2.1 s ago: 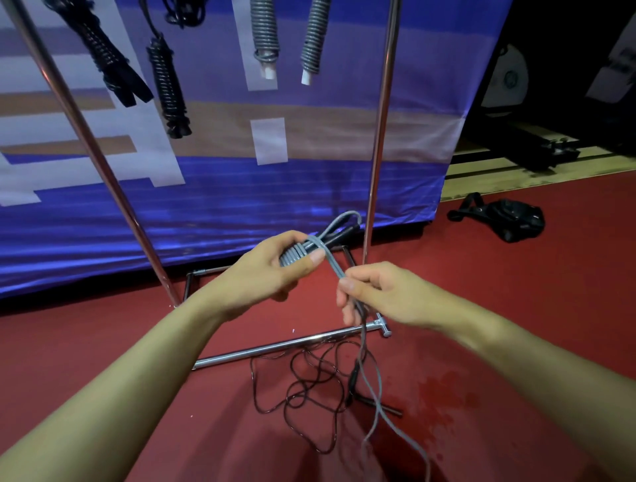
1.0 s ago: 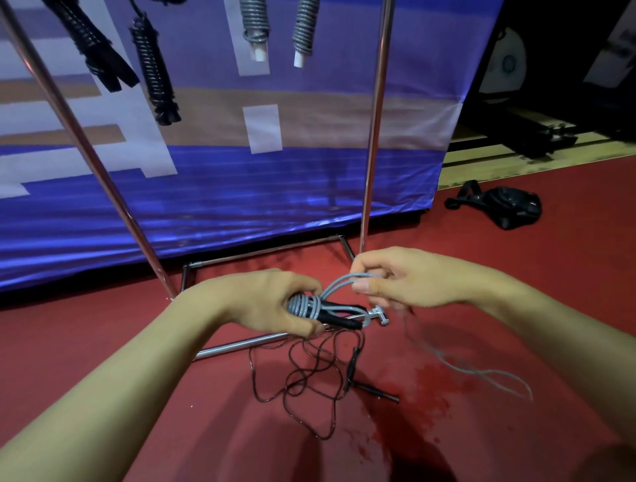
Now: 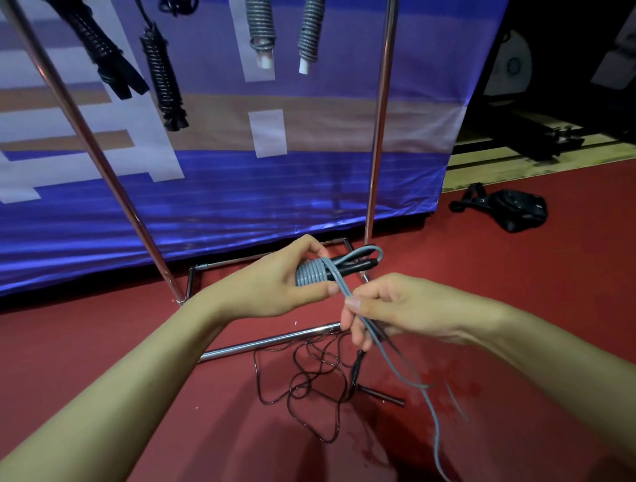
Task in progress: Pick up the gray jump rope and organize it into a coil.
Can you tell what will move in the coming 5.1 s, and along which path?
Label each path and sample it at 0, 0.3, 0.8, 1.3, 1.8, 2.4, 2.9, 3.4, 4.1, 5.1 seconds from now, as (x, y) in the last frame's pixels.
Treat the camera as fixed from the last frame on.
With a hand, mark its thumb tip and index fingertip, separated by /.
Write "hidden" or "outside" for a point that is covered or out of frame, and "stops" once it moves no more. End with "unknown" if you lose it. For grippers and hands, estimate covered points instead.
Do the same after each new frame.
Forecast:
gray jump rope with black handles: (313, 271) (323, 274) (324, 304) (320, 302) (328, 284) (328, 265) (319, 273) (319, 301) (327, 286) (319, 277)
left hand: (333, 289)/(326, 264) (356, 282)/(338, 270) (352, 329)/(338, 308) (346, 325)/(335, 310) (359, 300)/(352, 275) (358, 265)/(337, 266) (355, 287)/(340, 274) (350, 327)/(341, 317) (357, 304)/(357, 276) (341, 290)/(345, 250)
right hand: (343, 301)/(344, 327) (336, 318)/(328, 338) (363, 291)/(373, 306) (353, 281)/(372, 298) (362, 313)/(386, 333) (388, 298)/(361, 281) (346, 316)/(346, 328) (362, 277)/(358, 279) (366, 249)/(351, 218) (356, 293)/(341, 310)

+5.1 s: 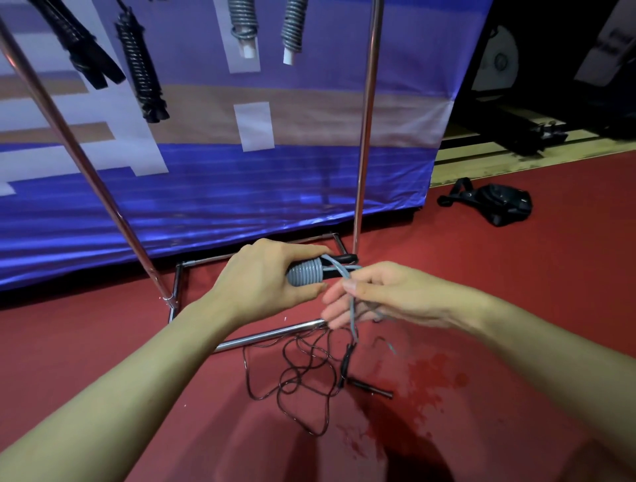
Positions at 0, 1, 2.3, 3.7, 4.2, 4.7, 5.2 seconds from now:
gray jump rope with black handles: (304, 271) (307, 249) (314, 288) (267, 244) (249, 230) (249, 242) (306, 295)
left hand: (326, 284)/(331, 245) (322, 246)/(318, 252) (347, 309)/(315, 291) (292, 244)/(287, 234) (278, 223)/(273, 226) (271, 195)/(268, 224) (342, 303)/(324, 315)
right hand: (341, 287)/(327, 304) (347, 288)/(330, 278) (340, 257)/(350, 240) (339, 294)/(316, 308) (359, 290)/(334, 296) (371, 284)/(348, 276) (366, 242)/(359, 244)

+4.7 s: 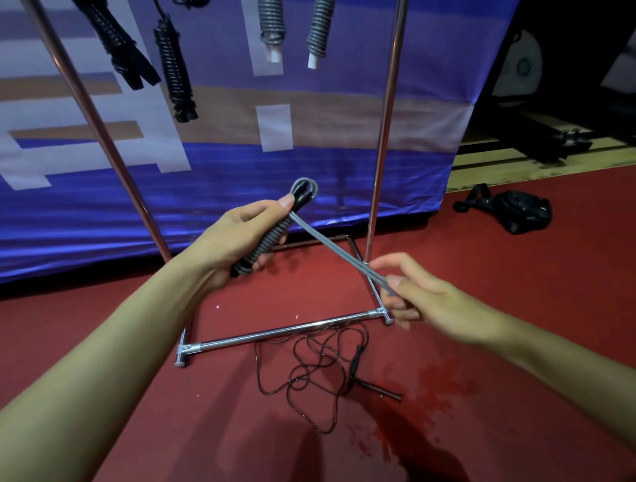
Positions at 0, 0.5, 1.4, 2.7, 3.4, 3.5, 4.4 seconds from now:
gray jump rope with black handles: (271, 237) (323, 290) (322, 292) (310, 255) (327, 272) (325, 271) (330, 266)
left hand: (294, 193)/(289, 220) (359, 297)/(340, 308) (357, 308)/(346, 305) (338, 215)/(322, 251) (351, 237)/(340, 271) (353, 229)/(340, 268) (351, 226)/(353, 266)
right hand: (386, 281)/(364, 273) (382, 242)/(375, 244) (389, 197)/(395, 178) (385, 255)/(377, 244) (397, 206)/(390, 207) (401, 200)/(402, 206) (375, 229)/(344, 215)

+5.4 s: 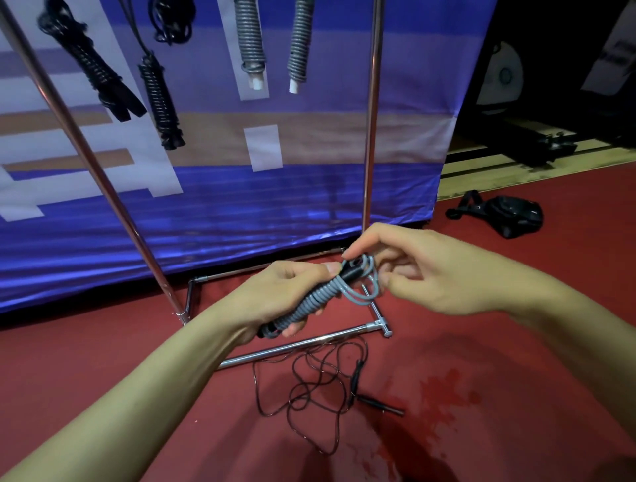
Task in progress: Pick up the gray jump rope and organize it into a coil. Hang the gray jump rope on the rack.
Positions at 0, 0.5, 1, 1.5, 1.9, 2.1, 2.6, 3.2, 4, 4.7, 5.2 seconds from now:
gray jump rope with black handles: (316, 299) (330, 300) (320, 295) (325, 300) (320, 297) (319, 286) (291, 202) outside outside (335, 33) (335, 33)
left hand: (349, 262)/(332, 305) (354, 263)/(341, 299) (338, 258)/(330, 297) (344, 263)/(323, 305) (335, 264)/(317, 304) (329, 263)/(311, 297) (310, 195)/(294, 236) (353, 29)/(343, 43) outside (325, 285)/(320, 267) (314, 406)/(317, 395)
right hand: (374, 275)/(348, 260) (365, 266)/(356, 249) (360, 264)/(347, 257) (365, 274)/(361, 263) (370, 243)/(372, 261) (354, 243)/(371, 268) (354, 142)/(353, 151) outside outside (363, 251)/(358, 228) (372, 403)/(371, 383)

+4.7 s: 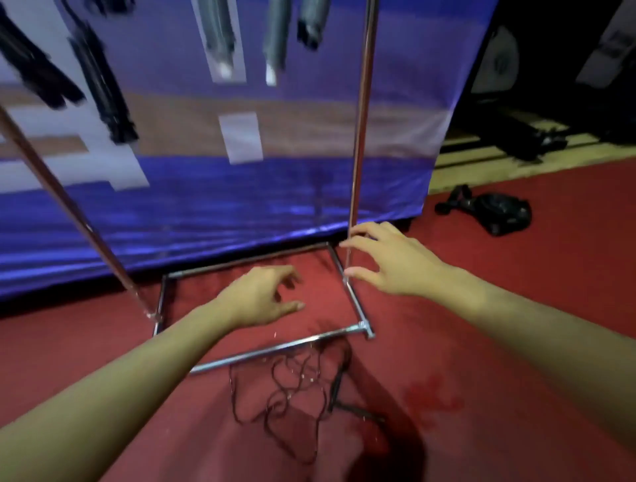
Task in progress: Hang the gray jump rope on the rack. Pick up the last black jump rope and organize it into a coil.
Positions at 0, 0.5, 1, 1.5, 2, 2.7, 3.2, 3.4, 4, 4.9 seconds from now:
black jump rope: (298, 396) (298, 396) (310, 394) (307, 393) (304, 394) (302, 409) (303, 424) (304, 428) (316, 430) (336, 428)
left hand: (304, 309)/(300, 285) (292, 426)/(296, 412) (312, 391)/(311, 385) (340, 285)/(337, 299) (279, 288)/(260, 271) (242, 325)/(256, 307) (293, 345)/(296, 362) (274, 342)/(262, 361) (305, 344)/(304, 350) (312, 354)/(317, 330)
right hand: (347, 272)/(343, 243) (353, 418)/(353, 396) (334, 385)/(342, 380) (357, 303)/(352, 272) (340, 306)/(351, 329) (353, 341)/(374, 365) (308, 364)/(336, 379) (314, 360)/(353, 378) (321, 350)/(344, 376) (334, 334)/(357, 365)

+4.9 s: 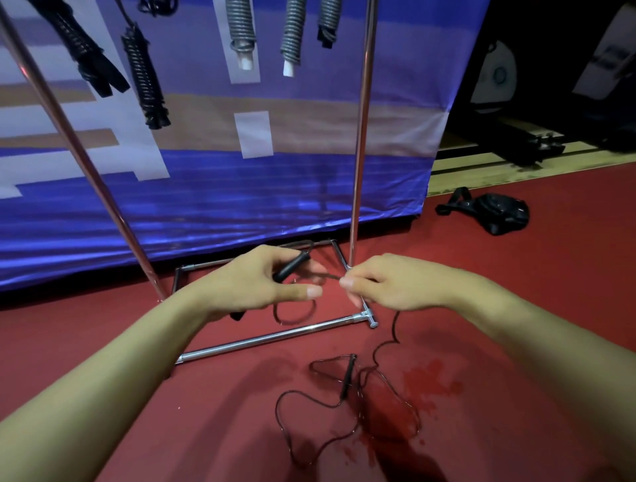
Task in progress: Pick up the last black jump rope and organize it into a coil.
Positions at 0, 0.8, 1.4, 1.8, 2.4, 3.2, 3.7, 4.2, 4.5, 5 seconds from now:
black jump rope: (340, 368) (343, 361) (332, 352) (338, 356) (337, 354) (341, 354) (327, 355) (360, 338) (346, 343) (333, 352)
left hand: (319, 291)/(323, 275) (321, 276)/(317, 287) (307, 264)/(300, 277) (325, 282)/(314, 299) (329, 260)/(313, 282) (336, 278)/(322, 298) (275, 261)/(260, 277) (289, 266)/(277, 288) (314, 271)/(299, 287) (280, 271)/(268, 291)
right hand: (338, 278)/(358, 304) (331, 272)/(349, 295) (330, 281)/(350, 305) (325, 275)/(349, 300) (330, 268)/(351, 291) (333, 268)/(349, 293) (366, 280)/(382, 303) (364, 284)/(395, 308) (345, 286)/(371, 311) (376, 276)/(397, 297)

